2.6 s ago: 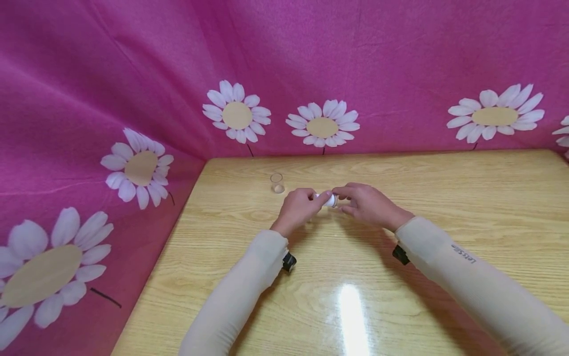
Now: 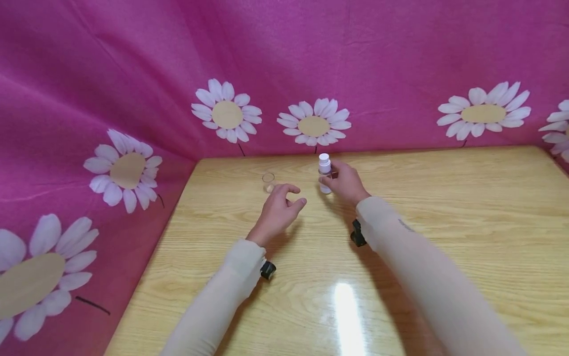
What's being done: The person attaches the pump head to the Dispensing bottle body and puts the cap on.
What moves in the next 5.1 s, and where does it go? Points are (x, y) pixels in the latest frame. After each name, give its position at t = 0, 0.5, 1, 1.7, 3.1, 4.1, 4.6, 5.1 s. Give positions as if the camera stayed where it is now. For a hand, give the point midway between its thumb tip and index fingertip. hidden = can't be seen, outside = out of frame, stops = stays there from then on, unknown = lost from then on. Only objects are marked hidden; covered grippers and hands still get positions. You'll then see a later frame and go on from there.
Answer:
clear plastic cap: (269, 182) (269, 182) (269, 182) (269, 182) (271, 181) (278, 179) (285, 174) (286, 167)
left hand: (305, 194) (307, 193) (281, 171) (269, 173) (278, 181) (284, 176) (291, 172) (291, 168)

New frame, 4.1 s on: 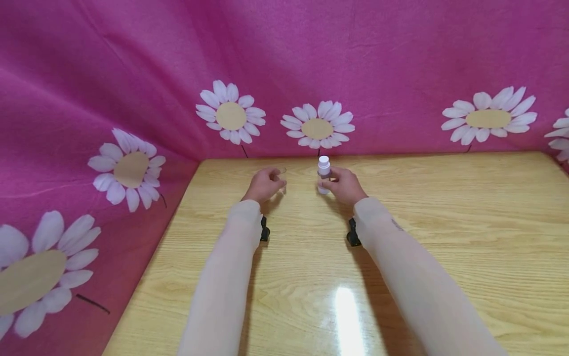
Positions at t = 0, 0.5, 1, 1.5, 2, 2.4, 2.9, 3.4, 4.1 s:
clear plastic cap: (281, 181) (288, 175) (289, 169) (295, 164) (299, 163) (300, 160) (303, 154) (310, 151) (318, 151)
left hand: (287, 178) (294, 174) (294, 170) (300, 166) (302, 166) (302, 160) (302, 153) (311, 147) (324, 151)

